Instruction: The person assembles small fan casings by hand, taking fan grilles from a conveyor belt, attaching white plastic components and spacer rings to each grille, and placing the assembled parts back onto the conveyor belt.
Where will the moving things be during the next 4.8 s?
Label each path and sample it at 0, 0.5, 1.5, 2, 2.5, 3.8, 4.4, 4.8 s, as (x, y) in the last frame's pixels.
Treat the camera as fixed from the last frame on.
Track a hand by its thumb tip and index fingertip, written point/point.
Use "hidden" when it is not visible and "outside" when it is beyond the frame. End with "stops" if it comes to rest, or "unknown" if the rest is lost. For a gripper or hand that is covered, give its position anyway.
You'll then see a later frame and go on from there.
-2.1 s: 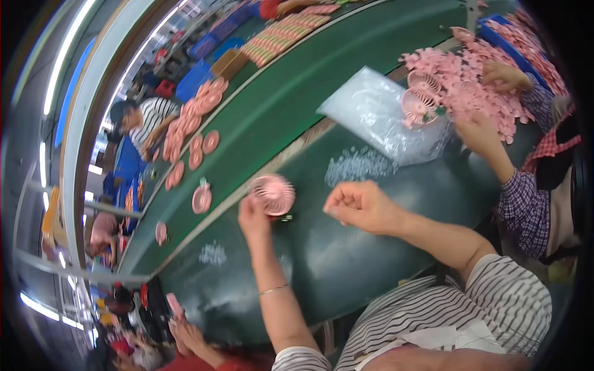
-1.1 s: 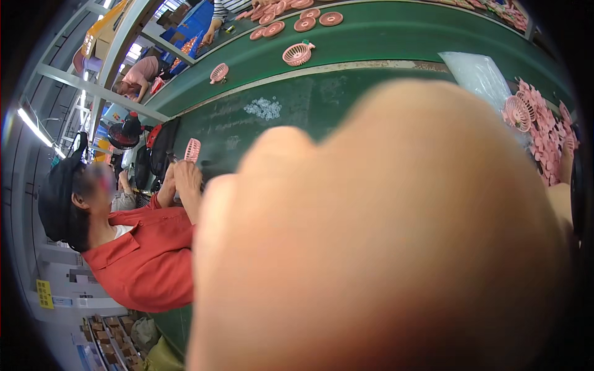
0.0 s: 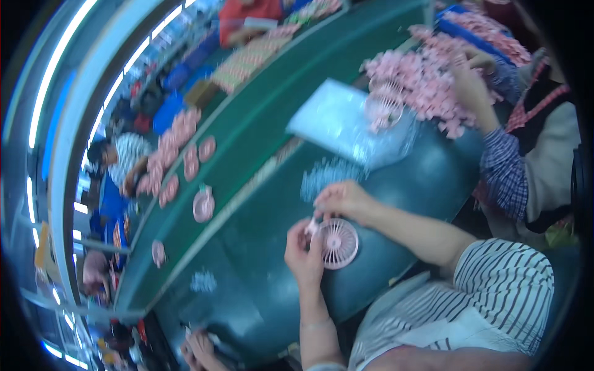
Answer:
pink fan grille: (334, 243) (336, 243) (340, 240) (350, 237) (350, 234) (343, 231) (333, 157) (393, 90)
pink fan grille: (203, 205) (203, 205) (203, 205) (203, 205) (203, 205) (203, 205) (203, 205) (270, 133)
left hand: (317, 232)/(307, 222) (324, 229)/(311, 219) (324, 225)/(311, 219) (334, 221)/(320, 219) (334, 219)/(320, 218) (329, 216)/(309, 206) (312, 150)/(304, 145) (284, 126)/(278, 118)
right hand: (320, 207)/(317, 206) (320, 213)/(319, 211) (321, 213)/(320, 212) (326, 209)/(326, 210) (328, 210)/(328, 210) (331, 210)/(320, 207) (332, 195)/(327, 205) (330, 212)/(322, 220)

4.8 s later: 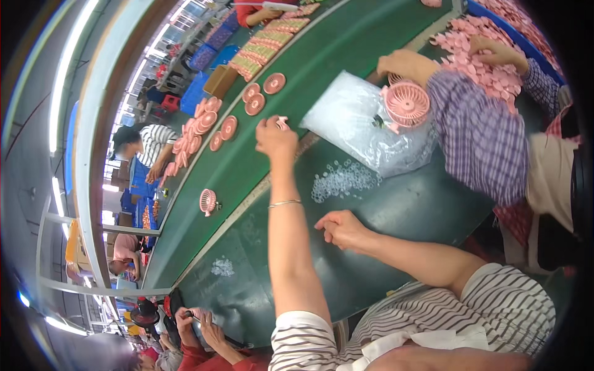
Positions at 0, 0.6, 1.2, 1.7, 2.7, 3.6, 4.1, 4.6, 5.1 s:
pink fan grille: (280, 124) (297, 249) (294, 258) (321, 268) (320, 264) (315, 272) (317, 269) (310, 274) (305, 254)
small clear spacer ring: hidden hidden hidden hidden (331, 196) (321, 221) (319, 224) hidden hidden
left hand: (289, 128)/(283, 118) (302, 222)/(302, 231) (290, 240)/(283, 236) (313, 233)/(306, 224) (313, 233)/(304, 225) (323, 239)/(313, 232) (324, 238)/(313, 230) (316, 240)/(304, 232) (295, 228)/(287, 219)
right hand: (327, 223)/(319, 229) (340, 193)/(343, 191) (343, 192)/(345, 190) (338, 197)/(337, 193) (334, 200)/(333, 196) (323, 222)/(324, 220) (320, 223)/(321, 222) (316, 247)/(309, 240) (332, 204)/(331, 202)

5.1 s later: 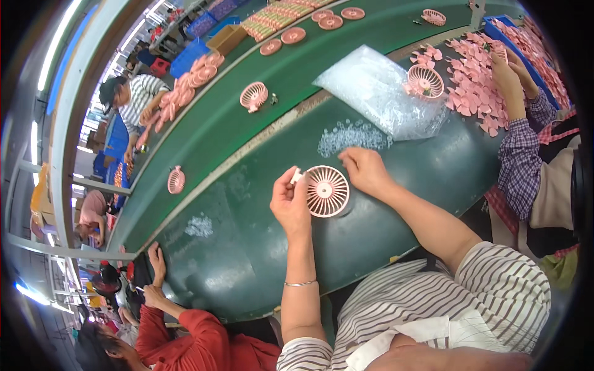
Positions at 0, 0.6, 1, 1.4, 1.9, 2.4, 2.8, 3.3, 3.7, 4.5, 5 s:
pink fan grille: (325, 191) (354, 162) (332, 198) (319, 196) (340, 125) (430, 77) stops
pink fan grille: (253, 96) (253, 96) (253, 96) (253, 96) (253, 96) (292, 69) (297, 74) (335, 195) (341, 200) (340, 213) (344, 216)
small clear spacer ring: hidden hidden hidden hidden hidden hidden hidden hidden hidden (332, 170) (326, 181)
left hand: (304, 176)/(295, 168) (347, 126)/(347, 110) (322, 161)/(323, 153) (306, 163)/(309, 158) (330, 99)/(335, 95) (281, 75)/(272, 92) (272, 81)/(272, 84) (316, 186)/(305, 176) (324, 187)/(315, 183) (329, 193)/(318, 188) (334, 196)/(323, 190)
right hand: (344, 160)/(341, 159) (356, 137)/(350, 135) (351, 154)/(329, 144) (340, 169)/(318, 159) (339, 176)/(340, 163) (338, 172)/(340, 153) (340, 167)/(342, 160) (342, 155)/(344, 150) (350, 154)/(352, 152) (338, 172)/(334, 168) (332, 180)/(329, 176)

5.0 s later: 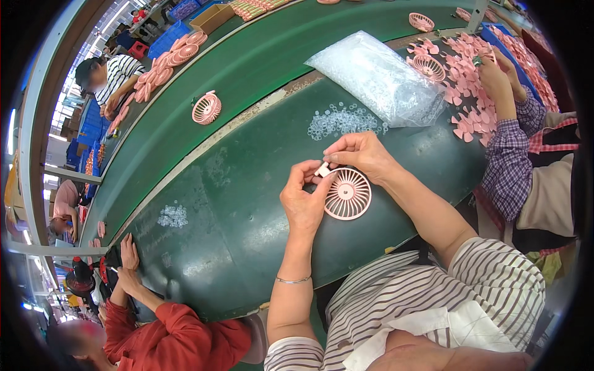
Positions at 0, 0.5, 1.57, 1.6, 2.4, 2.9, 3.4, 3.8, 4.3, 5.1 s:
pink fan grille: (346, 193) (344, 192) (319, 110) (324, 100) (424, 70) (424, 70) (424, 70) (424, 70) hidden hidden
pink fan grille: (206, 108) (206, 108) (206, 108) (206, 108) (265, 105) (317, 187) (328, 217) (357, 195) (362, 204) (357, 206)
small clear spacer ring: hidden hidden hidden hidden hidden (331, 143) (345, 158) (340, 155) (336, 169) hidden
left hand: (333, 174)/(321, 167) (325, 174)/(313, 175) (295, 109)/(288, 106) (302, 99)/(296, 95) (244, 109)/(241, 119) (282, 177)/(270, 174) (307, 196)/(291, 191) (336, 184)/(326, 179) (340, 188)/(330, 187) (334, 181)/(321, 176)
right hand: (331, 157)/(327, 154) (328, 166)/(322, 165) (346, 142)/(350, 139) (343, 145)/(347, 139) (331, 143)/(335, 140) (336, 146)/(332, 141) (350, 162)/(347, 159) (347, 156)/(342, 152) (343, 171)/(339, 168) (341, 169)/(329, 170)

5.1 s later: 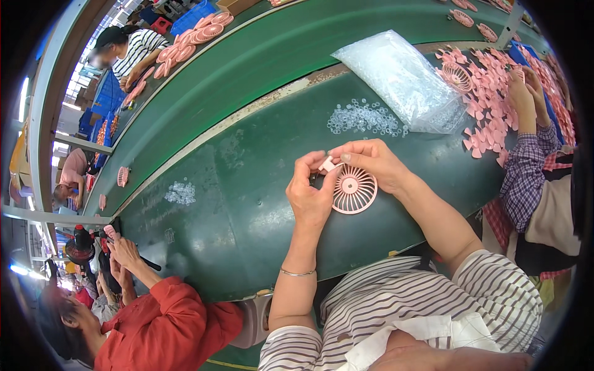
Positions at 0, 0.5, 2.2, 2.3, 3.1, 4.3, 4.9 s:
pink fan grille: (352, 187) (348, 187) (430, 95) (430, 95) hidden hidden hidden
left hand: (336, 166)/(324, 160) (331, 166)/(321, 152) (194, 240)/(138, 164) (206, 215)/(156, 147) (136, 235)/(115, 189) unknown
right hand: (344, 155)/(333, 155) (340, 154)/(328, 160) (348, 157)/(335, 153) (351, 156)/(336, 132) (293, 185)/(295, 167) (127, 317)/(125, 314) (69, 355)/(66, 347)

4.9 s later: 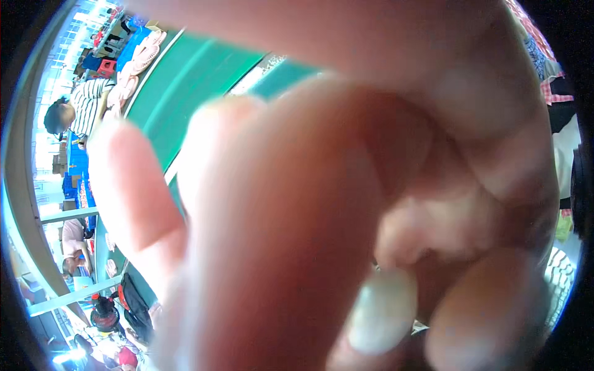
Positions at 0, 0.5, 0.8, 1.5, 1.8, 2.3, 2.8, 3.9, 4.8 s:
pink fan grille: (126, 196) (126, 196) (126, 196) (126, 196) (126, 196) (126, 196) (303, 32) (413, 52) (430, 63)
right hand: (392, 98)/(351, 101) outside unknown

